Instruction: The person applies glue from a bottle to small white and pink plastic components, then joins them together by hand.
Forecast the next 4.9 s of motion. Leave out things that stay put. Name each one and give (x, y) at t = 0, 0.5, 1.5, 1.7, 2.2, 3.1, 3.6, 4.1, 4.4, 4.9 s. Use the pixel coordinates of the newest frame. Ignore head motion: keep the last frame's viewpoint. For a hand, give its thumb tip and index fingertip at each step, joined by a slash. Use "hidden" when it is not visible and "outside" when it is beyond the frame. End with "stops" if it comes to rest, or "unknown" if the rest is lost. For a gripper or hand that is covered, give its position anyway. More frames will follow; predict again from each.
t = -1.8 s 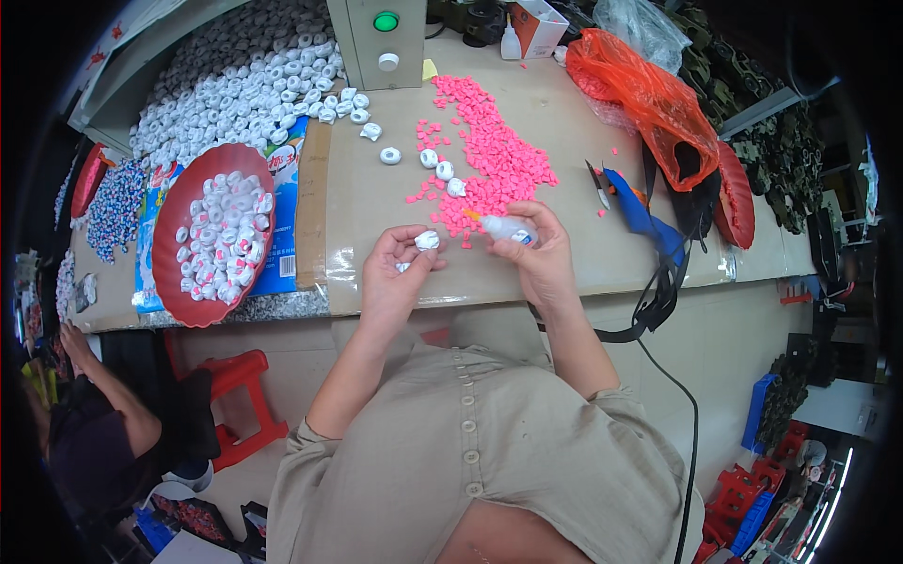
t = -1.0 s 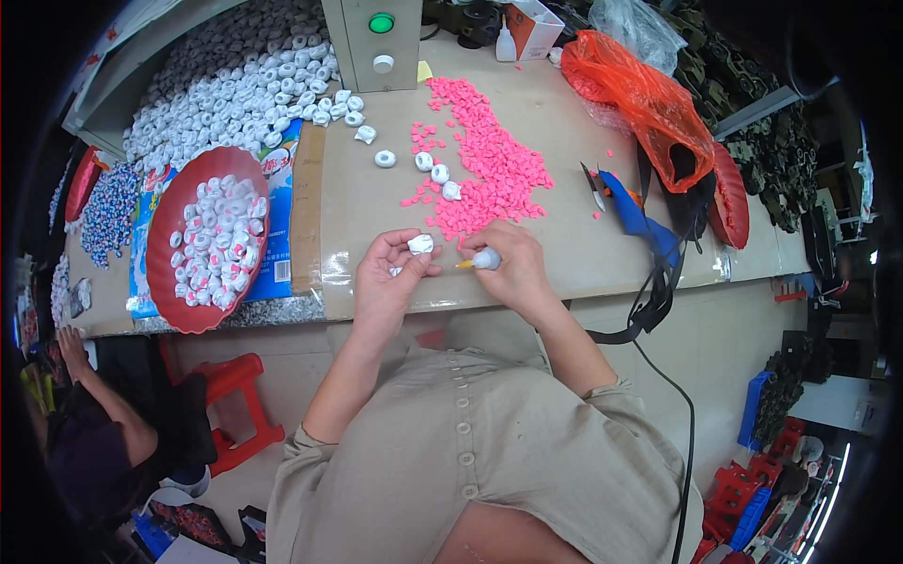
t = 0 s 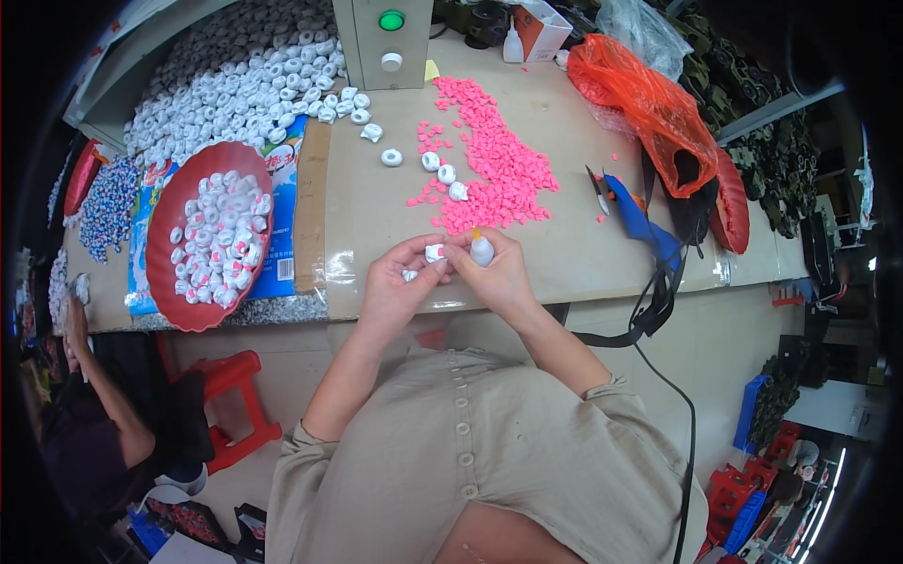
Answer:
small glue bottle with orange nozzle: (481, 248) (475, 253) (522, 223) (508, 234) (505, 252) (500, 252) (502, 253) (503, 253) (516, 245) (516, 223)
white plastic component: (435, 252) (431, 255) (372, 209) (394, 255) (406, 267) (406, 269) (404, 269) (403, 268) (403, 268) (395, 263)
white plastic component: (392, 157) (392, 157) (399, 194) (424, 241) (432, 250) (432, 252) (431, 251) (431, 250) (429, 250) (424, 246)
left hand: (442, 264)/(446, 241) (434, 258)/(440, 243) (403, 207)/(393, 186) (429, 249)/(423, 223) (439, 264)/(430, 240) (439, 267)/(432, 246) (438, 266)/(431, 244) (438, 265)/(431, 245) (437, 263)/(428, 243) (429, 258)/(424, 236)
right hand: (450, 252)/(453, 246) (447, 258)/(450, 254) (523, 228)/(523, 212) (510, 236)/(511, 219) (499, 257)/(507, 243) (493, 256)/(501, 242) (492, 257)/(506, 244) (493, 258)/(506, 244) (506, 249)/(516, 235) (508, 239)/(514, 222)

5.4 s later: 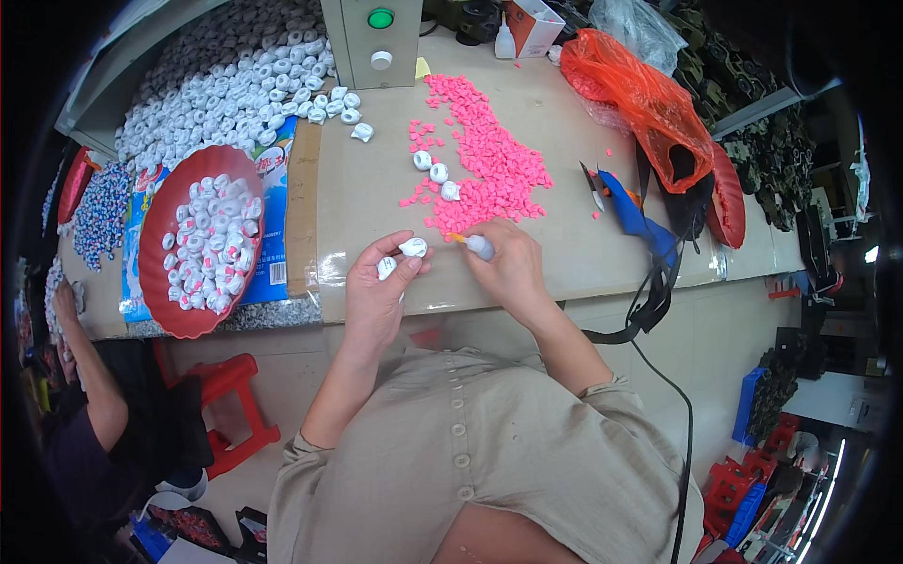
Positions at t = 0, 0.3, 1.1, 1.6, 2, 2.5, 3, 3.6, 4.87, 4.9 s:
small glue bottle with orange nozzle: (478, 245) (504, 248) (485, 256) (482, 254) (476, 256) (478, 251) (503, 242) (509, 237) (489, 255) (489, 255)
white plastic component: (387, 266) (405, 267) (410, 274) (411, 268) (406, 267) hidden hidden hidden hidden hidden
white plastic component: (413, 247) (434, 249) (439, 259) (438, 256) (432, 256) hidden hidden hidden hidden hidden
white plastic component: (450, 190) (450, 190) (450, 190) (450, 190) (450, 190) (450, 190) (455, 192) (418, 250) stops
left hand: (420, 263)/(414, 236) (440, 263)/(437, 238) (442, 271)/(444, 248) (440, 260)/(443, 244) (432, 259)/(439, 245) (213, 226)/(208, 210) (446, 203)/(458, 181) (425, 259)/(422, 238) stops
right hand: (470, 247)/(476, 238) (470, 254)/(471, 250) (456, 257)/(456, 252) (454, 259)/(451, 254) (447, 259)/(447, 256) (478, 249)/(474, 236) (518, 244)/(505, 225) (516, 238)/(509, 225) (484, 262)/(492, 246) (485, 262)/(493, 246)

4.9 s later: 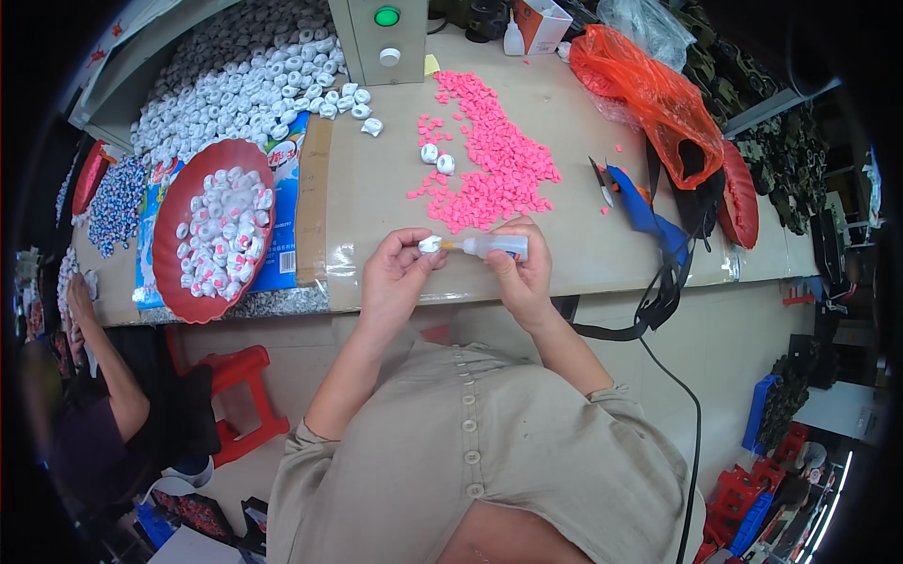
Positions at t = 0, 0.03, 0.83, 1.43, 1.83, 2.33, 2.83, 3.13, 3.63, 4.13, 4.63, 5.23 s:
small glue bottle with orange nozzle: (495, 247) (495, 247) (498, 245) (515, 225) (484, 239) (471, 232) (496, 241) (491, 243) (488, 245) (496, 240) (516, 219) (507, 230)
white plastic component: (430, 244) (431, 244) (426, 244) (420, 241) (407, 235) (408, 235) (453, 249) (450, 253) (446, 249) hidden hidden hidden
white plastic component: (429, 154) (429, 154) (429, 154) (429, 154) (429, 154) (429, 154) (429, 154) (429, 154) (429, 154) (429, 154) (428, 164) (433, 228)
left hand: (436, 256)/(431, 236) (437, 256)/(432, 236) (436, 255)/(430, 237) (427, 251)/(421, 233) (412, 246)/(407, 226) (413, 246)/(409, 227) (454, 261)/(457, 238) (450, 263)/(454, 242) (449, 254)/(451, 238) (410, 177)/(418, 171) (427, 176)/(428, 150) (440, 240)/(435, 220)
right hand: (490, 254)/(499, 239) (491, 254)/(500, 239) (493, 252)/(501, 239) (517, 232)/(526, 209) (483, 238)/(474, 223) (478, 238)/(466, 229) (467, 256)/(473, 249) (461, 257)/(468, 249) (464, 254)/(462, 249) (494, 240)/(491, 218) (524, 220)/(515, 201) (503, 236)/(509, 220)

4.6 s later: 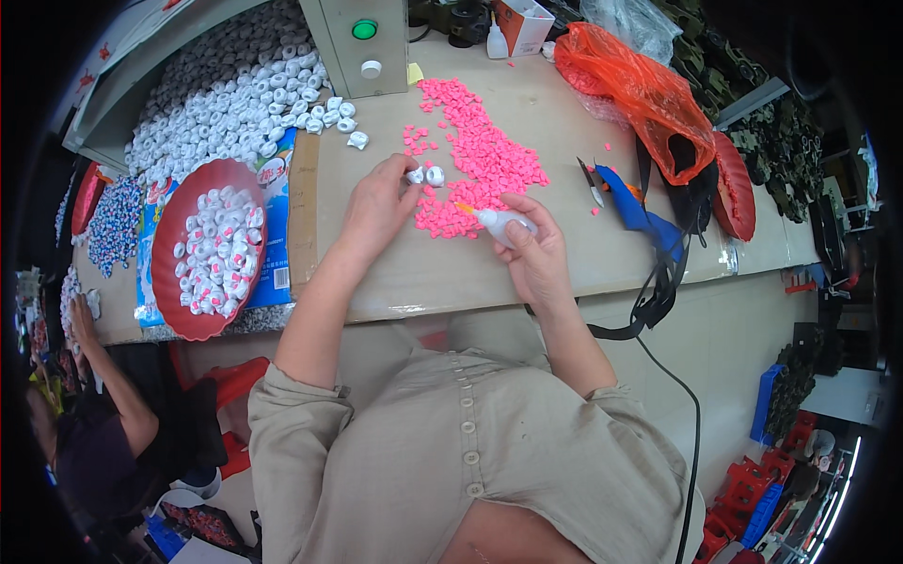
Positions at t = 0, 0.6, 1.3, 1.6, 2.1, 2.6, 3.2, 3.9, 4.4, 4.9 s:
small glue bottle with orange nozzle: (504, 226) (495, 237) (492, 242) (493, 242) (494, 243) (495, 240) (493, 244) (514, 224) (498, 238) (495, 233)
white plastic component: (415, 175) (422, 239) (423, 242) (424, 243) (424, 243) (424, 242) (422, 242) (410, 237) (414, 240) (419, 242)
left hand: (416, 186)/(415, 160) (430, 249)/(425, 230) stops
right hand: (511, 226)/(503, 207) (491, 243)/(497, 227) (486, 248)/(494, 233) (484, 247)/(494, 232) (486, 250)/(499, 233) (486, 248)/(498, 233) (484, 249)/(496, 236) (515, 230)/(525, 209) (496, 242)/(488, 228) (496, 241)/(483, 229)

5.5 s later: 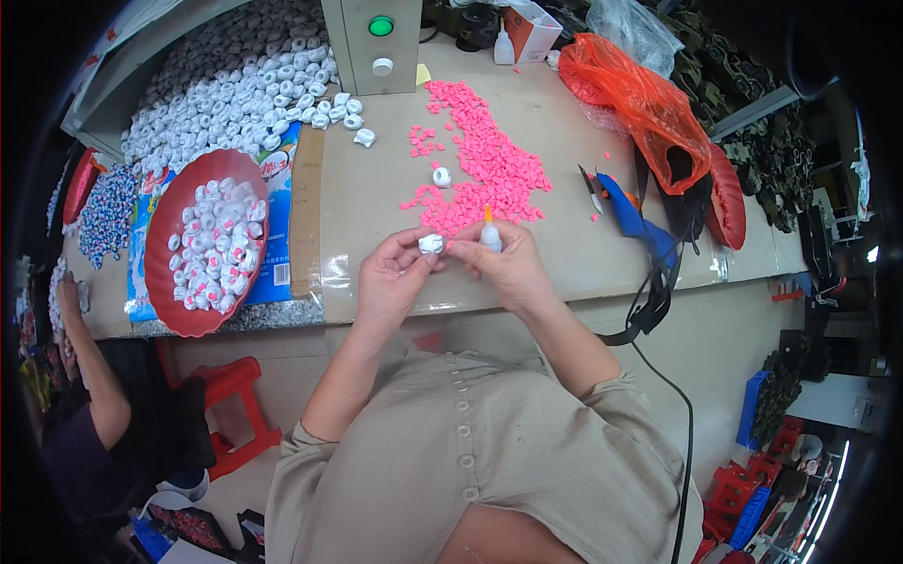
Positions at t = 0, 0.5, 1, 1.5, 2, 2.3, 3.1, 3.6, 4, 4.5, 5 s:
small glue bottle with orange nozzle: (490, 235) (477, 242) (471, 244) (465, 249) (479, 245) (515, 228) (492, 243) stops
white plastic component: (430, 244) (432, 250) (427, 249) (423, 254) (393, 219) (394, 231) (396, 261) stops
white plastic component: (442, 178) (442, 178) (442, 178) (442, 178) (442, 178) (435, 195) (419, 242) stops
tiny pink plastic piece: hidden hidden (433, 251) (430, 256) hidden hidden (393, 269) stops
left hand: (432, 255)/(431, 231) (435, 262)/(436, 238) (430, 257)/(433, 237) (428, 260)/(431, 243) (403, 196)/(419, 195) (438, 189)/(450, 168) (422, 254)/(422, 233) stops
right hand: (456, 249)/(458, 246) (448, 251)/(450, 249) (445, 251)/(443, 251) (442, 257)/(438, 254) (488, 234)/(475, 225) (530, 224)/(514, 209) (492, 248)/(496, 233) (483, 252)/(491, 236) stops

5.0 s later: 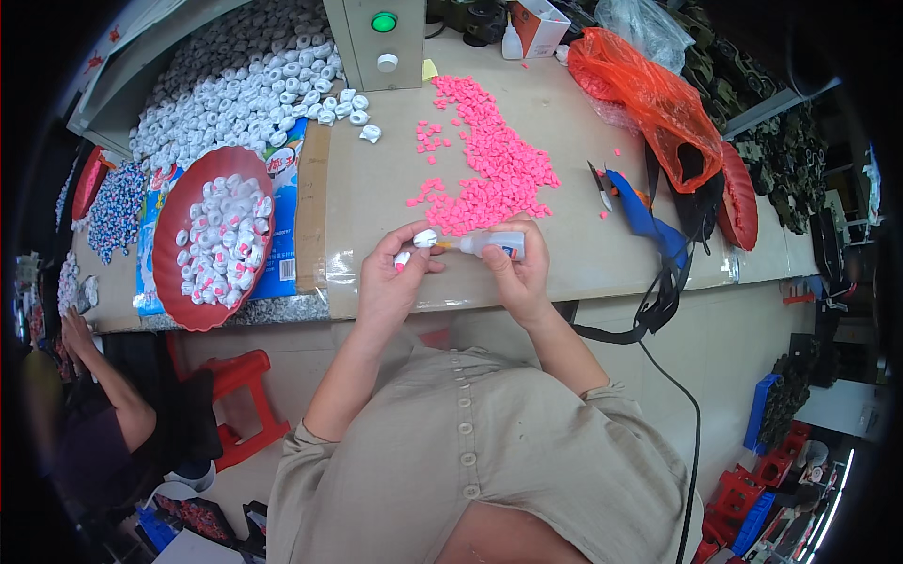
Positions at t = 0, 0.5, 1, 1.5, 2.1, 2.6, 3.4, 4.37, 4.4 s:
small glue bottle with orange nozzle: (492, 244) (496, 241) (506, 225) (483, 237) (479, 237) (482, 239) (476, 242) (485, 241) (486, 239)
left hand: (430, 250)/(430, 227) (426, 250)/(428, 227) (422, 249)/(425, 227) (414, 247)/(419, 225) (423, 252)/(427, 227) (436, 261)/(444, 236) (434, 257)/(440, 237) (223, 226)/(214, 211) (219, 228)/(210, 213)
right hand: (485, 250)/(498, 234) (489, 245)/(499, 232) (502, 232)/(515, 208) (466, 243)/(469, 231) (465, 240)/(472, 227) (449, 252)/(452, 247) (446, 251)/(448, 247) (484, 237)/(476, 218) (485, 234)/(477, 215)

